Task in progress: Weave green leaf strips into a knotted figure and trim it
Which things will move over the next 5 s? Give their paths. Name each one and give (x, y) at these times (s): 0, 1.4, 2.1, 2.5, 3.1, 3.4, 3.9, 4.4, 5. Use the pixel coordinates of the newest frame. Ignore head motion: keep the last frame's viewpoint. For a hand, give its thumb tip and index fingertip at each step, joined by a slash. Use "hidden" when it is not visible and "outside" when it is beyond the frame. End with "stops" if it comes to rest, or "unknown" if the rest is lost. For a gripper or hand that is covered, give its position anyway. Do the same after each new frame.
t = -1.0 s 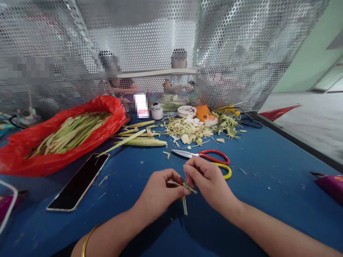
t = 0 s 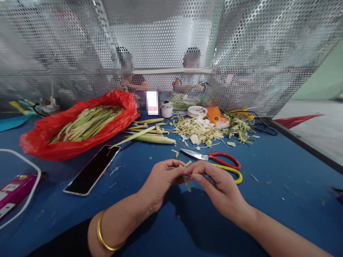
woven green leaf figure: (185, 174) (193, 182) (182, 166) (183, 169) (181, 178) (186, 181) (191, 208) (188, 210) (183, 212)
left hand: (190, 167)/(186, 168) (199, 187)/(199, 179) (188, 165)/(185, 165) (185, 168)/(184, 168) (182, 175)/(179, 176) (180, 185)/(180, 191) (188, 220)/(192, 203) (176, 206)/(178, 208) (185, 193)/(178, 199)
right hand: (195, 174)/(193, 182) (193, 168)/(193, 173) (193, 175)/(193, 185) (191, 179)/(191, 189) (192, 177)/(188, 182) (191, 180)/(189, 186) (192, 191)/(189, 198) (193, 193)/(190, 201) (187, 194)/(185, 201)

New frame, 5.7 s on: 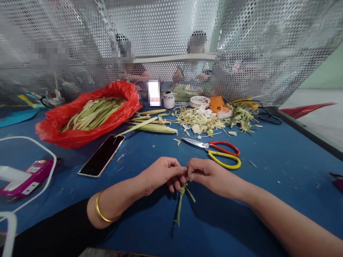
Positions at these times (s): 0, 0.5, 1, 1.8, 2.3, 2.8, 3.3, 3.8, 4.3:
woven green leaf figure: (183, 191) (183, 190) (182, 190) (182, 188) (183, 185) (180, 181) stops
left hand: (191, 169)/(183, 176) (187, 181)/(189, 178) (189, 177)/(187, 179) (188, 172)/(183, 173) (186, 175)/(182, 173) (178, 170)/(182, 170) (183, 169)/(181, 172) stops
right hand: (191, 176)/(192, 182) (188, 177)/(191, 184) (193, 157)/(188, 154) (193, 173)/(190, 178) (192, 169)/(186, 166) (191, 172)/(183, 170) (191, 172)/(182, 173) (188, 171)/(190, 174) (186, 171)/(184, 172)

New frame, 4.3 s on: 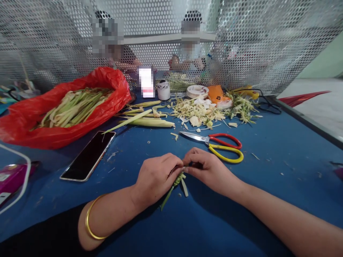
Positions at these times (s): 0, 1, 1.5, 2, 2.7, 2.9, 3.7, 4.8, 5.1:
left hand: (181, 167)/(180, 170) (181, 168)/(180, 171) (180, 168)/(180, 171) (175, 165)/(172, 168) (177, 162)/(171, 167) (179, 162)/(175, 167) (180, 164)/(175, 169) (185, 173)/(181, 173) (185, 171)/(181, 170)
right hand: (185, 168)/(183, 170) (191, 166)/(184, 168) (189, 163)/(186, 169) (201, 175)/(204, 186) (189, 172)/(193, 181) (186, 172)/(193, 181) (186, 172)/(191, 182) (189, 170)/(182, 168) (187, 165)/(185, 172)

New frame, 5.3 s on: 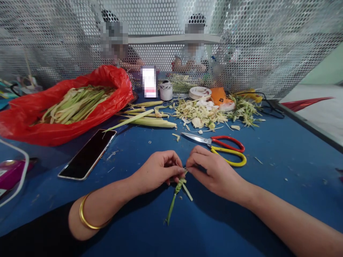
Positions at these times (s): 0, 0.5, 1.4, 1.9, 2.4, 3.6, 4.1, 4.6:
woven green leaf figure: (179, 186) (181, 184) (179, 181) (182, 181) (192, 181) (187, 180) (185, 180) (185, 178)
left hand: (185, 170)/(181, 169) (186, 169)/(181, 169) (174, 165)/(178, 167) (181, 165)/(180, 168) (184, 168)/(182, 171) (184, 169)/(184, 171) (183, 169)/(182, 170) (182, 166)/(182, 168)
right hand: (191, 167)/(190, 173) (190, 171)/(191, 176) (191, 171)/(179, 166) (189, 166)/(181, 166) (190, 166)/(187, 171) (193, 163)/(188, 166) (191, 164)/(182, 158) (190, 164)/(191, 168)

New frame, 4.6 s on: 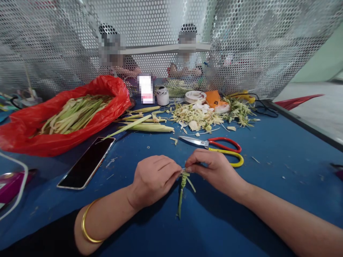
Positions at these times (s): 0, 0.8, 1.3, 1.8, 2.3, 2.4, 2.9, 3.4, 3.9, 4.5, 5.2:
woven green leaf figure: (184, 181) (177, 179) (178, 183) (178, 181) (178, 169) (175, 165) (181, 172) (182, 173) (182, 174) (182, 173) (183, 168)
left hand: (180, 170)/(180, 171) (173, 159)/(170, 163) (180, 164)/(174, 169) (179, 155)/(176, 147) (186, 169)/(188, 169) (183, 168)/(184, 166) (186, 170)/(186, 176) (188, 174)/(186, 178) (187, 176)/(184, 180) (187, 176)/(188, 177) (186, 168)/(187, 172)
right hand: (188, 167)/(189, 171) (186, 173)/(192, 182) (181, 169)/(190, 178) (178, 163)/(186, 173) (181, 154)/(186, 163) (190, 144)/(191, 150) (185, 174)/(180, 166) (186, 173)/(180, 171) (186, 172)/(179, 170) (189, 170)/(187, 175) (188, 163)/(187, 159)

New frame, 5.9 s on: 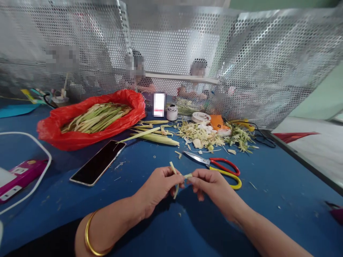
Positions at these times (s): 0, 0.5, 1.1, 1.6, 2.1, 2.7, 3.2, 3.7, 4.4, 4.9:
woven green leaf figure: (179, 178) (171, 170) (163, 162) (158, 154) (162, 156) (163, 158) (163, 158) (159, 155) (138, 141) (144, 145)
red and yellow handled scissors: (213, 165) (211, 163) (205, 163) (205, 180) (198, 183) (196, 183) (195, 183) (204, 173) (190, 192) (190, 192)
left hand: (187, 177)/(184, 183) (178, 168)/(176, 173) (169, 159)/(166, 164) (163, 149)/(163, 155) (167, 152)/(165, 159) (168, 154)/(166, 160) (168, 155)/(166, 160) (163, 147)/(164, 151) (139, 132)/(141, 132) (146, 138)/(150, 138)
right hand: (186, 177)/(190, 186) (211, 167)/(208, 166) (216, 170)/(204, 151) (196, 188)/(192, 180) (189, 190)/(190, 187) (186, 188)/(184, 185) (186, 188)/(184, 188) (197, 177)/(194, 170) (158, 167)/(152, 154) (177, 161)/(169, 153)

